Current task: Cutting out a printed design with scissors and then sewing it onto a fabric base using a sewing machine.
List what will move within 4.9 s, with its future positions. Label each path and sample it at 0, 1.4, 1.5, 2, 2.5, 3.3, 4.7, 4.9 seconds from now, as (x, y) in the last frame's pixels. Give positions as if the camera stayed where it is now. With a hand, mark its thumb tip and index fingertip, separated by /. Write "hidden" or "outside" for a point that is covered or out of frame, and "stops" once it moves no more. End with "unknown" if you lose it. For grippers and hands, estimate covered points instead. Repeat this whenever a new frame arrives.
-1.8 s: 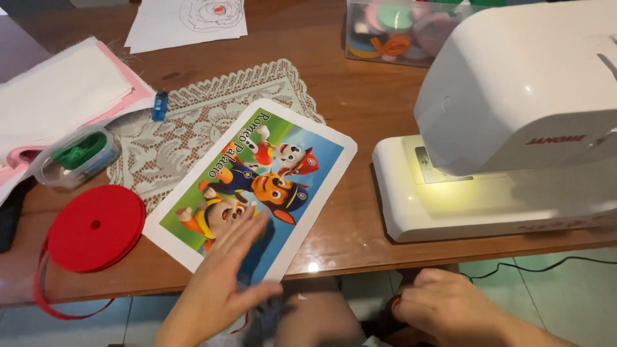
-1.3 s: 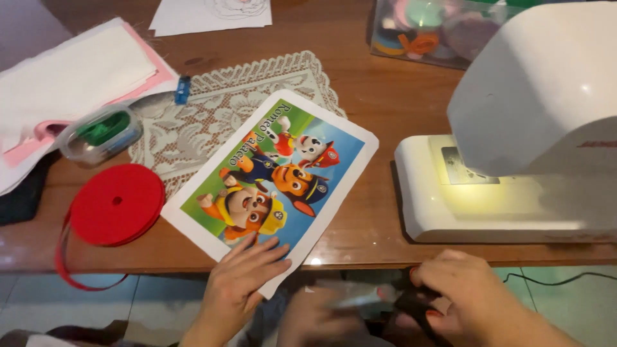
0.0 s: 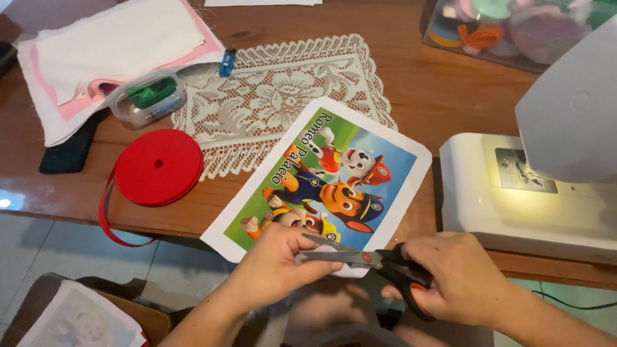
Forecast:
Paw Patrol printed fabric panel: (318, 188) (327, 196) (326, 196) (327, 197) (328, 199) (315, 167) (322, 194) (323, 197)
black and red handled scissors: (372, 259) (381, 269) (382, 268) (383, 265) (416, 331) (414, 321) (382, 261) (386, 267)
left hand: (340, 268)/(347, 263) (340, 270)/(338, 268) (338, 271)/(336, 267) (341, 272)/(334, 272) (320, 264)/(332, 252) (282, 252)/(312, 239) (346, 265)/(350, 270) (347, 270)/(355, 273)
right hand: (386, 294)/(417, 272) (399, 306)/(429, 280) (400, 303)/(432, 280) (406, 288)/(432, 276) (440, 328)/(458, 339) (458, 330)/(455, 315) (390, 300)/(423, 274) (396, 304)/(432, 281)

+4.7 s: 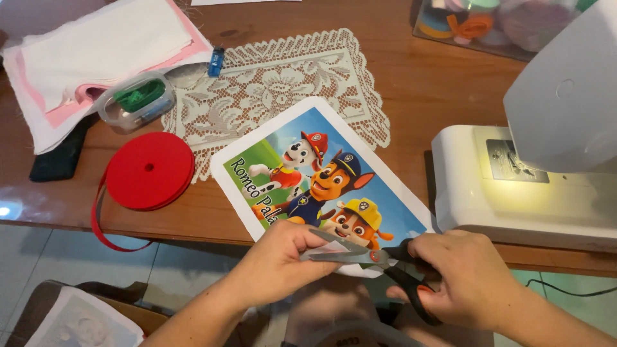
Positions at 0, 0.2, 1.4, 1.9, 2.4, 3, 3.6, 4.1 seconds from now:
Paw Patrol printed fabric panel: (316, 193) (317, 196) (321, 205) (321, 207) (321, 207) (317, 189) (324, 173) (324, 173)
black and red handled scissors: (380, 257) (384, 262) (388, 271) (389, 274) (391, 263) (438, 323) (336, 246) (63, 150)
left hand: (343, 263)/(347, 268) (343, 268)/(352, 270) (341, 279)/(344, 274) (343, 283)/(340, 278) (344, 278)/(337, 278) (333, 245)/(344, 203) (343, 253)/(367, 249) (64, 159)/(45, 154)
right hand: (389, 296)/(421, 268) (395, 300)/(431, 275) (403, 306)/(439, 281) (407, 306)/(444, 282) (439, 285)/(441, 273) (456, 327)/(455, 342) (366, 290)/(365, 257) (372, 292)/(369, 283)

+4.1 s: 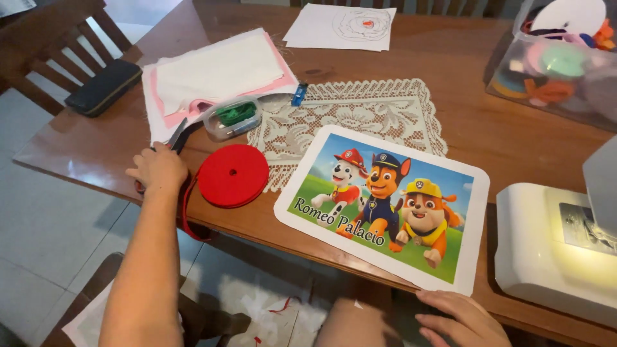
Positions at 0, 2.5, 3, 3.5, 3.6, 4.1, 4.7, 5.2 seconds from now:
roll of red ribbon: (232, 174) outside outside outside outside outside outside outside
right hand: (418, 330)/(416, 319) outside outside outside outside outside outside outside

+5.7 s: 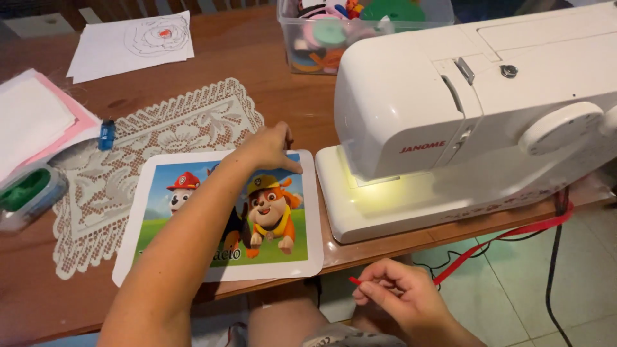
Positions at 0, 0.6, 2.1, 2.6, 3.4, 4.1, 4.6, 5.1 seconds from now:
Paw Patrol printed fabric panel: (224, 217) (219, 217) (294, 228) (292, 235) (291, 241) (311, 232) (323, 218) (320, 211)
roll of red ribbon: (540, 225) (455, 256) (566, 212) (544, 211) (541, 210) (565, 205) (577, 194) (567, 203)
left hand: (303, 172)/(288, 144) (163, 163)/(177, 173) (324, 191)/(322, 186) (339, 212)/(336, 215) (335, 215)/(337, 218) (362, 199)/(336, 206) (368, 179)/(363, 177) (361, 143)/(357, 139)
right hand: (364, 286)/(361, 288) (373, 283)/(370, 279) (345, 238)/(346, 241) (356, 228)/(354, 222) (349, 234)/(347, 227) (373, 230)/(368, 230) (396, 218)/(390, 203) (394, 229)/(393, 241)

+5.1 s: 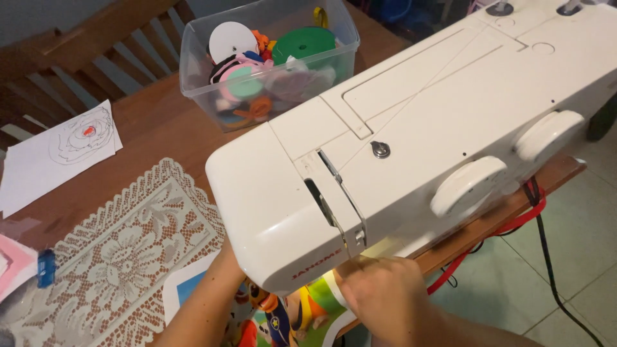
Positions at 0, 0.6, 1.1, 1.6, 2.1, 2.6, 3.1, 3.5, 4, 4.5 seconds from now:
Paw Patrol printed fabric panel: (265, 310) (266, 309) (270, 304) (267, 302) (252, 303) (248, 302) (248, 304) (252, 304) (254, 308) (254, 311)
roll of red ribbon: (528, 214) (526, 209) (525, 211) (522, 218) (512, 218) (496, 221) (506, 221) (517, 216) stops
left hand: (294, 211)/(290, 205) (257, 195)/(256, 190) (259, 181)/(258, 173) (253, 192)/(252, 179) (312, 286)/(291, 289) (329, 309)/(322, 274) (331, 343)/(335, 276) (337, 346)/(332, 275) outside/(336, 268) outside/(331, 265)
right hand: (362, 288)/(363, 303) (351, 278)/(363, 295) (338, 277)/(362, 298) (336, 275)/(370, 298) (363, 265)/(372, 266) (356, 284)/(349, 261) (359, 299)/(343, 264) (351, 298)/(343, 267) (357, 291)/(343, 265) (356, 291)/(341, 265)

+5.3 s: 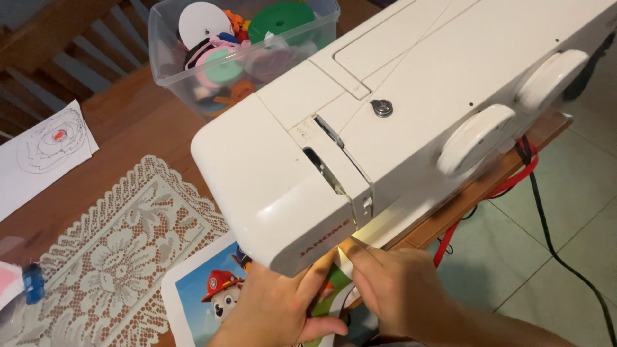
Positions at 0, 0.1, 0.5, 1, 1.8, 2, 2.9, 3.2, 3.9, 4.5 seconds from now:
left hand: (349, 328)/(334, 245) (350, 333)/(335, 246) (349, 328)/(333, 248) (341, 327)/(325, 263) (346, 325)/(336, 246) (346, 326)/(338, 243) (351, 334)/(340, 251) (350, 335)/(338, 248) stops
right hand: (362, 270)/(347, 241) (366, 268)/(347, 248) (370, 264)/(355, 263) (364, 253)/(365, 247) (362, 265)/(355, 237) (361, 271)/(351, 242) (366, 274)/(349, 249) (375, 270)/(348, 246) (362, 268)/(345, 241) (362, 263)/(346, 248)

